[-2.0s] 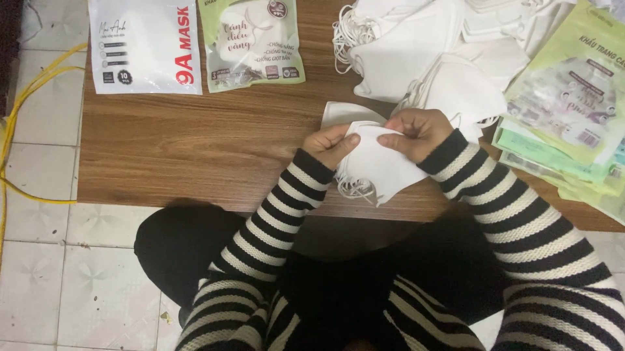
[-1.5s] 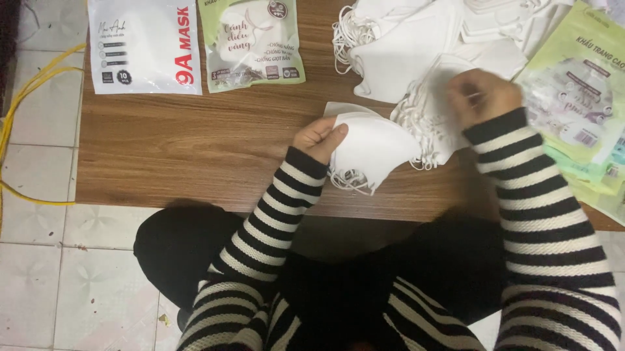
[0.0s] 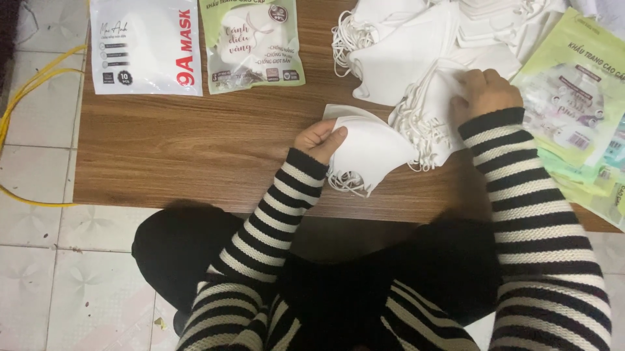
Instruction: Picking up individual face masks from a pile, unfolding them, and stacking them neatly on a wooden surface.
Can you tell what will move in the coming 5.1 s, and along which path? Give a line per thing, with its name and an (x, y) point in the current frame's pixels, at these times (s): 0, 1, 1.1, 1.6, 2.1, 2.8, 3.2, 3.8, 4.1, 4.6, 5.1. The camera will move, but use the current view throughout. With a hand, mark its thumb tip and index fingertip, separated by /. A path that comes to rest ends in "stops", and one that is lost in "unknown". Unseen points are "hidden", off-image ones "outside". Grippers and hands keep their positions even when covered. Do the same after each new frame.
stack of white face masks: (367, 152) (371, 157) (370, 157) (370, 157) (369, 149) (364, 145) (357, 147) (354, 150) (373, 156) (370, 150) (363, 148)
white face mask: (447, 101) (377, 155) (377, 155) (372, 154) (372, 149) (367, 145) (352, 147) hidden hidden hidden hidden
white face mask: hidden (452, 94) (452, 94) (452, 94) (452, 94) (448, 95) (397, 138) (389, 152) (381, 157) (374, 149) (367, 148)
left hand: (342, 133)/(347, 122) (347, 131)/(350, 122) (348, 132)/(351, 122) (348, 132)/(353, 123) (349, 132)/(352, 123) (342, 138)/(355, 124) (346, 125)/(355, 120) (334, 109)/(352, 122) (350, 131)/(358, 130) (347, 132)/(349, 128) (346, 130)/(347, 123)
right hand: (464, 96)/(468, 77) (381, 137)/(389, 134) (380, 137)/(388, 134) (366, 144)/(378, 117) (446, 90)/(454, 77) (477, 90)/(486, 79) (405, 130)/(409, 115) (392, 137)/(396, 125) (382, 141)/(388, 129) (467, 96)/(479, 76) (470, 87)/(481, 80)

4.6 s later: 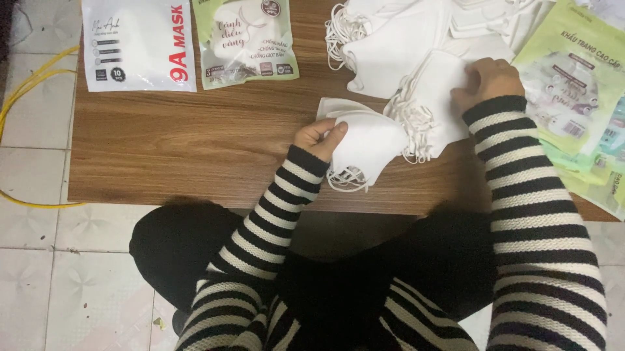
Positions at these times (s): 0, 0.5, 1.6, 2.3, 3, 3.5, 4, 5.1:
white face mask: (439, 90) (442, 83) (375, 150) (370, 138) (363, 137) hidden hidden hidden
white face mask: hidden hidden (441, 86) (441, 86) (450, 74) (372, 140) (370, 144) (367, 139)
left hand: (343, 129)/(345, 125) (341, 127)/(342, 120) (343, 127)/(353, 120) (332, 121)/(342, 115) (332, 121)/(337, 111) (336, 117)/(340, 112) (338, 121)/(342, 116) (335, 122)/(340, 114)
right hand: (462, 92)/(473, 72) (464, 82)/(475, 75) (377, 135)/(384, 128) (461, 92)/(472, 73) (479, 69)/(483, 64) (387, 124)/(394, 119) (379, 127)/(386, 124) (470, 76)/(473, 67)

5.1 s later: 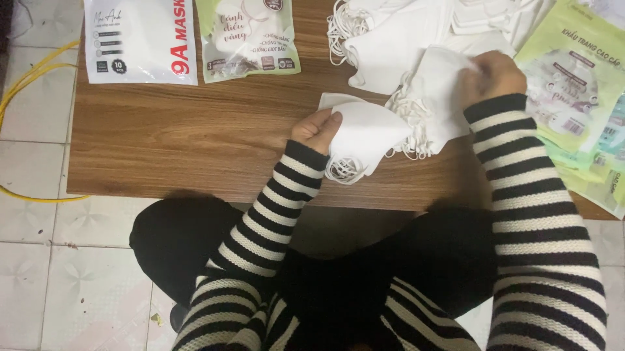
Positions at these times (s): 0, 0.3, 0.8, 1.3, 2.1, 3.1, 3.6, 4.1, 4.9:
white face mask: (441, 83) (425, 93) (373, 138) (373, 137) (370, 138) hidden hidden hidden hidden
white face mask: hidden hidden (444, 68) (444, 68) (437, 88) (372, 144) (368, 140) (364, 141) hidden
white face mask: hidden hidden hidden hidden hidden (437, 79) (437, 79) (448, 59) (379, 145)
right hand: (474, 72)/(477, 63) (451, 83)/(455, 77) (385, 119)/(390, 117) (418, 89)/(422, 82) (466, 71)/(468, 61) (382, 123)/(389, 122) (448, 78)/(459, 53) (487, 51)/(487, 49) (386, 124)/(389, 118)

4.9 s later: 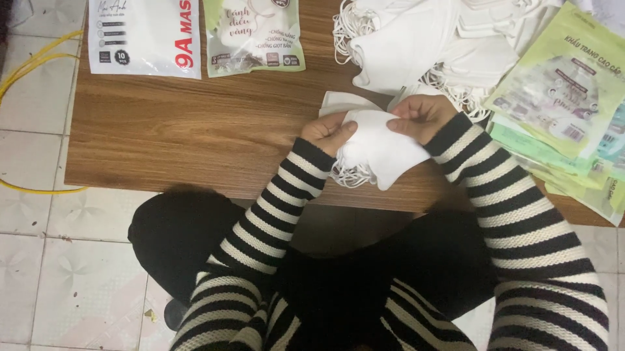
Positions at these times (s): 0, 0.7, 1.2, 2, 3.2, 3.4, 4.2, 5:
stack of white face masks: (373, 148) (362, 137) (360, 141) (362, 145) stops
white face mask: (383, 146) (368, 133) (366, 138) (368, 143) stops
small pile of white face masks: (429, 123) (426, 120) (423, 124) (452, 90) (479, 97) stops
left hand: (352, 123)/(357, 116) (346, 114)/(342, 114) (345, 119)/(339, 114) (338, 126)/(342, 115) (338, 127)/(337, 115) (349, 120)/(343, 121) (337, 125)/(336, 114) (337, 125)/(338, 115)
right hand: (390, 125)/(393, 120) (430, 122)/(446, 99) (420, 130)/(434, 106) (471, 94)/(489, 66) (473, 91)/(480, 77) (470, 95)/(471, 84) (482, 87)/(492, 91) (473, 95)/(477, 91)

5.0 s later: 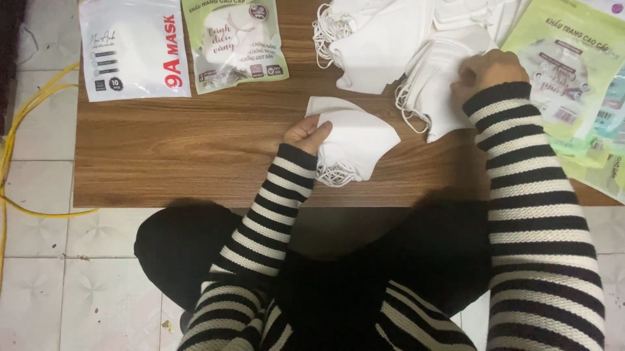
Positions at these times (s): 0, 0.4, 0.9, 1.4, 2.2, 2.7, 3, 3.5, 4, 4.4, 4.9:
stack of white face masks: (353, 146) (354, 146) (343, 148) (360, 156) (353, 136) (356, 138) (346, 143) (363, 154) (362, 145) stops
white face mask: (358, 143) (360, 144) (339, 140) hidden hidden hidden hidden hidden hidden hidden hidden
white face mask: (443, 96) (446, 93) (382, 148) (366, 154) (359, 133) (360, 135) (343, 134) hidden hidden hidden hidden
white face mask: hidden hidden (442, 87) (442, 87) (442, 87) (435, 78) (387, 145) (367, 151) (364, 141) (361, 144) (357, 144)
left hand: (327, 127)/(328, 116) (328, 128)/(329, 116) (332, 126)/(334, 117) (342, 132)/(344, 121) (322, 121)/(320, 109) (327, 124)/(325, 110) (336, 122)/(336, 113) (346, 132)/(344, 119) (334, 129)/(335, 113) stops
right hand: (465, 85)/(469, 79) (473, 79)/(475, 81) (386, 122)/(386, 108) (368, 133)/(372, 123) (458, 92)/(467, 71) (480, 55)/(489, 53) (397, 113)/(403, 102) (370, 124)/(374, 119) (450, 71)/(448, 69) (450, 84)/(456, 62) (446, 87)/(455, 68)

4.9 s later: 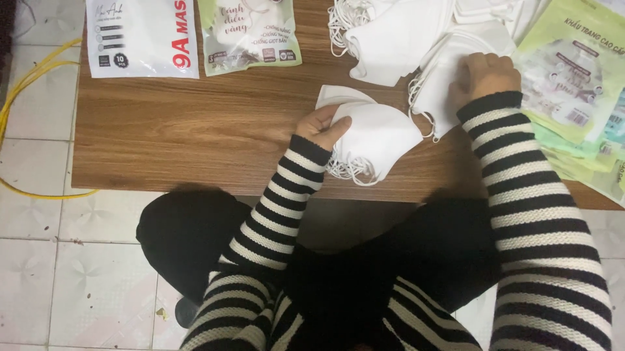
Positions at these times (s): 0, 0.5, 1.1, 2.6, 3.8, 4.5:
stack of white face masks: (372, 139) (373, 140) (373, 140) (373, 141) (378, 151) (301, 108)
white face mask: (445, 86) (445, 86) (445, 86) (456, 76) (386, 152) hidden
flat bundle of white face masks: (336, 94) (336, 94) (336, 94) (336, 94) (336, 94) (352, 131)
left hand: (346, 123)/(347, 107) (345, 124)/(347, 108) (347, 123)/(349, 108) (348, 124)/(348, 108) (370, 135)/(366, 113) (273, 88)/(277, 65)
right hand: (460, 84)/(471, 65) (473, 76)/(478, 68) (466, 79)/(480, 61) (488, 64)/(489, 60) (378, 129)/(386, 122) (351, 127)/(369, 91)

